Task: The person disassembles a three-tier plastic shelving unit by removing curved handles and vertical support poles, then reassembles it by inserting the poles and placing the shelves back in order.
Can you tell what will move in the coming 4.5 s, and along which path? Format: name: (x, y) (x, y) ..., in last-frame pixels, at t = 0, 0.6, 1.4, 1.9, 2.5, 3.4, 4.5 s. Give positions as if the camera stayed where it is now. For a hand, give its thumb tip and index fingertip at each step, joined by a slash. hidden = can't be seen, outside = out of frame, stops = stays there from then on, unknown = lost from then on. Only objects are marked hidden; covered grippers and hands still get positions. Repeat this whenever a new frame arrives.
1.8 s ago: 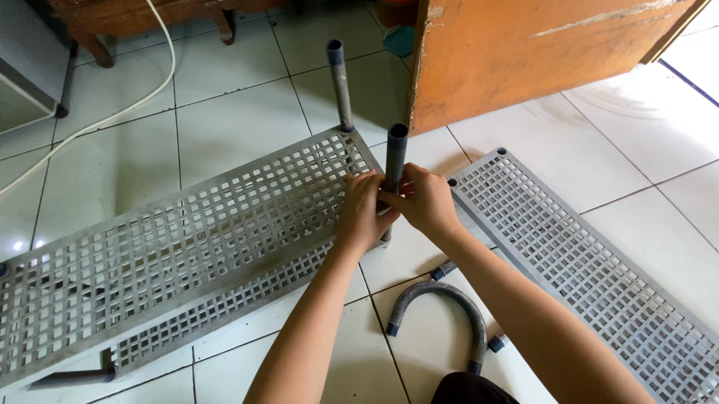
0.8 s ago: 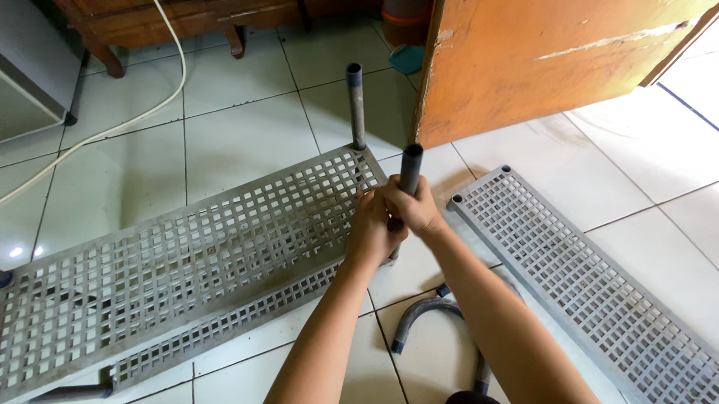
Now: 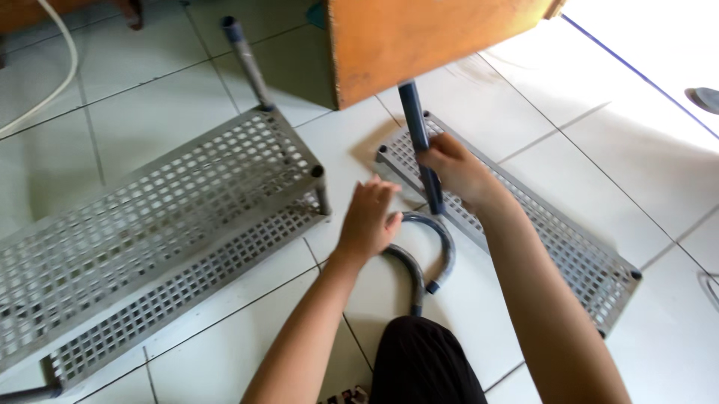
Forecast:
gray straight pole with blue ends: (420, 146) (468, 297) stops
gray straight pole with blue ends: (247, 63) (247, 63) (247, 63) (247, 63) (263, 69) (324, 59) (455, 289)
left hand: (398, 215)/(396, 188) (446, 297)/(449, 282) (410, 232)/(408, 201) (280, 133)/(248, 103) (278, 117)/(276, 108) (332, 101)/(322, 89) (436, 281)/(438, 282)
right hand: (422, 155)/(418, 155) (461, 298)/(467, 296) (432, 233)/(448, 211) (283, 98)/(296, 70) (254, 70)/(267, 82) (327, 81)/(326, 65) (449, 288)/(466, 271)

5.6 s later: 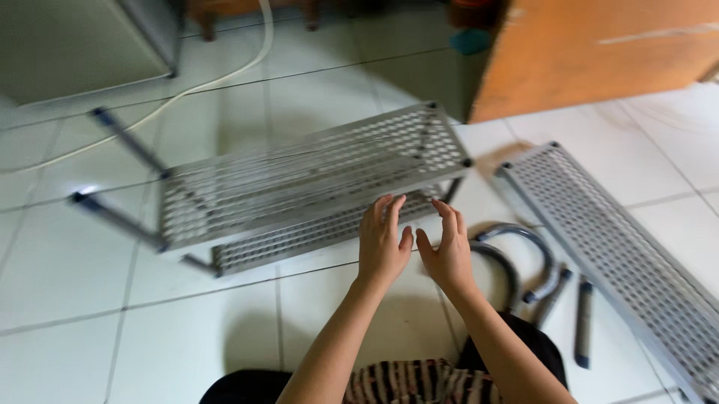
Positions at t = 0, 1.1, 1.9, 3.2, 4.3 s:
gray straight pole with blue ends: (118, 221) (191, 215) (232, 169) (544, 297) (540, 316)
left hand: (406, 228)/(401, 196) (190, 249)/(170, 234) (223, 220)/(198, 187) (517, 300)/(522, 290) (520, 281)/(532, 256)
right hand: (420, 233)/(437, 201) (134, 230)/(158, 234) (212, 199)/(216, 189) (539, 288)/(558, 278) (537, 279)/(573, 258)

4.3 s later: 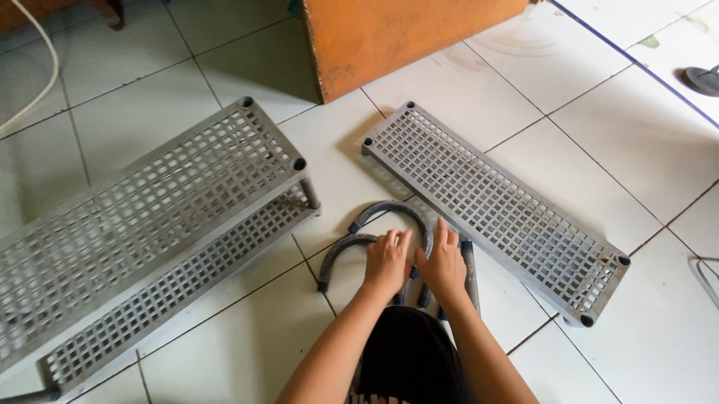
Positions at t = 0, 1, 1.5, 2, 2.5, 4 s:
gray straight pole with blue ends: outside outside outside outside outside (436, 273)
left hand: (404, 259)/(408, 230) outside outside outside outside (398, 282)/(404, 255)
right hand: (418, 252)/(444, 220) outside outside outside outside (427, 274)/(449, 248)

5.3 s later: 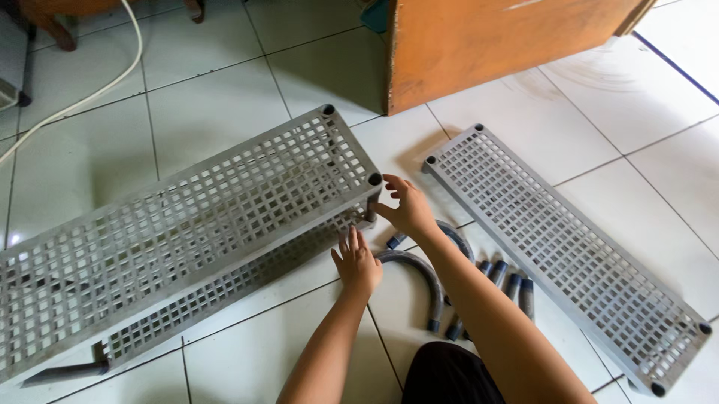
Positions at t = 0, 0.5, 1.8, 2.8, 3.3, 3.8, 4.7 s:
gray perforated shelf with legs: (185, 236) (188, 239) (198, 248) (197, 252) (204, 255) (196, 256) (196, 256)
gray perforated flat shelf: (230, 292) (231, 290) (227, 310) hidden hidden (216, 322) (216, 322)
left hand: (375, 260)/(356, 231) (366, 265)/(353, 236) (379, 154)/(356, 128) (370, 140)/(349, 129) (387, 159)/(364, 145) (352, 157)/(333, 135) (56, 316)/(3, 298)
right hand: (374, 207)/(384, 178) (370, 195)/(377, 183) (391, 208)/(387, 191) (377, 203)/(377, 210) (387, 205)/(387, 202) (382, 147)/(387, 123) (47, 331)/(9, 309)

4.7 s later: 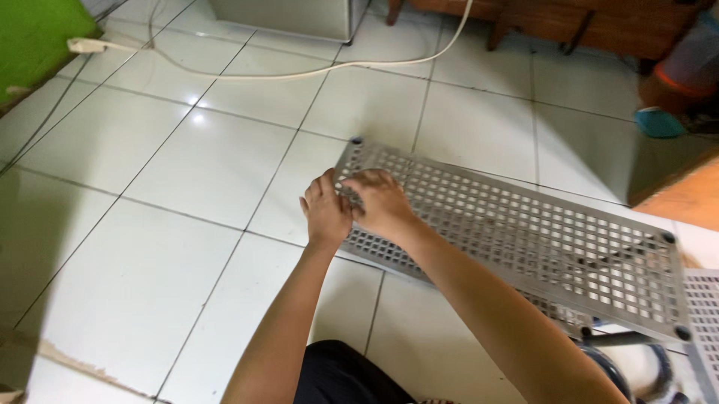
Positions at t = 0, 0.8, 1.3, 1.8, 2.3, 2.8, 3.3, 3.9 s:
gray perforated shelf with legs: (500, 233) (484, 229) (471, 227) (472, 227) (485, 238) (493, 244) (486, 239) (505, 240)
gray perforated flat shelf: (472, 286) hidden hidden hidden (462, 297) stops
left hand: (347, 203)/(331, 171) (348, 256)/(334, 238) (346, 258)/(332, 242) (341, 269)/(334, 249) (342, 282)/(350, 282) (367, 240)/(359, 224) stops
right hand: (355, 212)/(345, 183) (335, 219)/(329, 209) (336, 221)/(327, 209) (342, 229)/(330, 218) (343, 177)/(358, 161) (369, 188)/(384, 192) (366, 187)/(380, 191) (360, 193)/(374, 195)

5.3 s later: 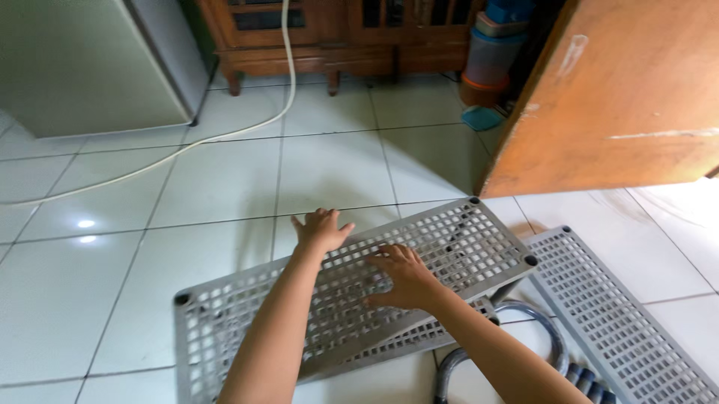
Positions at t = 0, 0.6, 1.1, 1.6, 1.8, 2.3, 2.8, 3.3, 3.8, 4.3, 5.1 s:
gray perforated shelf with legs: (354, 301) (351, 292) (495, 226) (664, 260) (694, 280) outside (718, 293) outside outside stops
left hand: (351, 225)/(334, 213) (373, 222)/(358, 230) (486, 166)/(463, 169) (694, 223)/(664, 211) outside/(700, 239) outside outside/(714, 255) (710, 285)/(701, 259) (650, 277)/(639, 252) (462, 273)/(451, 250) (349, 366)/(354, 325)
right hand: (369, 303)/(370, 259) (412, 321)/(374, 281) (522, 276)/(489, 249) (658, 333)/(663, 277) (685, 353)/(694, 293) (705, 355)/(704, 303) (703, 345)/(700, 299) (715, 348)/(702, 301) (656, 331)/(669, 286) (478, 313)/(475, 269) (398, 348)/(370, 313)

